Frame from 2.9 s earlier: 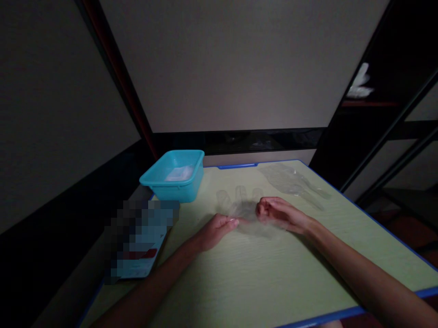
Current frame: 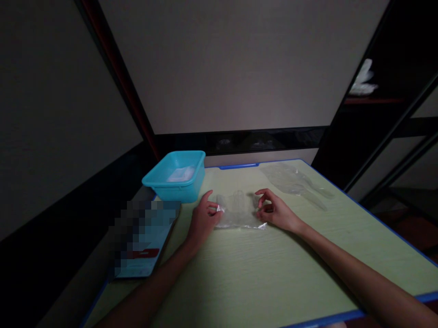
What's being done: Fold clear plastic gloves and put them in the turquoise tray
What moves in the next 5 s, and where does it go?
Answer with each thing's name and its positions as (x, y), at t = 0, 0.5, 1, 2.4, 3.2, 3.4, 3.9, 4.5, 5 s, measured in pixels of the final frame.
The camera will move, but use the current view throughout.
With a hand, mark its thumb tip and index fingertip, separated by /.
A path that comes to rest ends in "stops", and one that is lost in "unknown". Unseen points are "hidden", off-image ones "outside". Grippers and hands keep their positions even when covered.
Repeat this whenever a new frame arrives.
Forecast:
clear plastic glove: (240, 210) (236, 211) (234, 212) (237, 216) (238, 217) (239, 217) (239, 217) (240, 221) (241, 223)
left hand: (223, 212)/(213, 191) (215, 214)/(206, 198) (214, 228)/(208, 202) (218, 236)/(213, 200) (220, 222)/(213, 198) (222, 219)/(217, 199) (228, 229)/(232, 218) (229, 237)/(238, 224) (230, 235)/(237, 219)
right hand: (257, 215)/(256, 197) (258, 212)/(260, 197) (259, 226)/(258, 212) (262, 231)/(258, 215) (260, 222)/(258, 213) stops

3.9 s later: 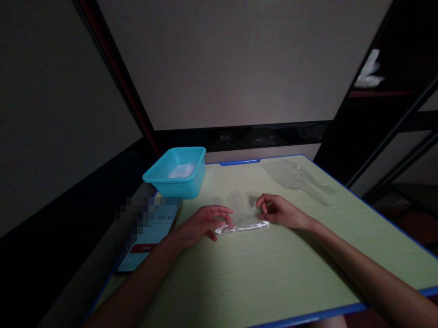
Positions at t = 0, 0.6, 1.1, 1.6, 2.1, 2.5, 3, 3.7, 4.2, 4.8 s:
clear plastic glove: (240, 213) (241, 217) (242, 219) (243, 221) (237, 223) (236, 218) (234, 219) (235, 220) (237, 218) (240, 218)
left hand: (229, 225)/(233, 214) (230, 233)/(239, 220) (232, 231)/(238, 216) (232, 238)/(240, 219) (221, 216)/(222, 207) (233, 229)/(225, 207) (231, 225)/(224, 204) (231, 229)/(227, 207) (238, 234)/(233, 209) (240, 246)/(243, 226)
right hand: (261, 218)/(259, 210) (261, 219)/(259, 211) (262, 219)/(259, 210) (262, 219)/(258, 210) (253, 223)/(243, 207) (246, 246)/(238, 214) (247, 248)/(235, 215) (254, 260)/(244, 246) (249, 234)/(241, 208) (268, 231)/(269, 231)

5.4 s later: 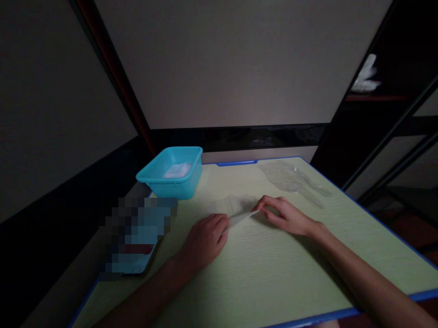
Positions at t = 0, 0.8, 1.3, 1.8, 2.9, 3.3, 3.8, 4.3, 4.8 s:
clear plastic glove: (235, 211) (240, 225) (238, 226) (238, 226) (238, 226) (238, 226) (238, 226) (238, 225) (233, 212)
left hand: (224, 232)/(232, 225) (226, 221)/(220, 212) (207, 207)/(197, 193) (214, 217)/(215, 199) (215, 216)/(220, 204) (228, 225)/(235, 215) (228, 224)/(235, 218) (224, 219)/(229, 214) (212, 212)/(214, 207)
right hand: (264, 212)/(258, 215) (261, 203)/(257, 198) (270, 230)/(279, 222) (266, 247)/(246, 203) (270, 236)/(263, 225) (280, 245)/(283, 246) (278, 240)/(266, 235) (267, 227)/(252, 223) (256, 210)/(266, 219)

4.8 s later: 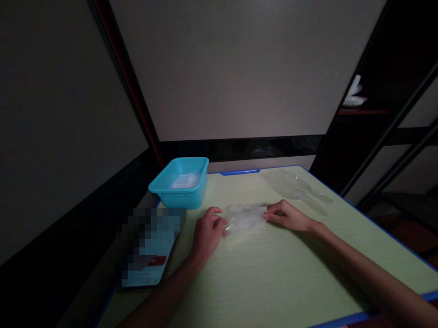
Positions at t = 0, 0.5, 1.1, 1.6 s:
left hand: (222, 220)/(223, 215) (220, 218)/(219, 210) (221, 218)/(220, 211) (240, 221)/(242, 209)
right hand: (264, 217)/(274, 226) (262, 210)/(259, 200) (251, 221)/(246, 202) (254, 218)/(249, 203)

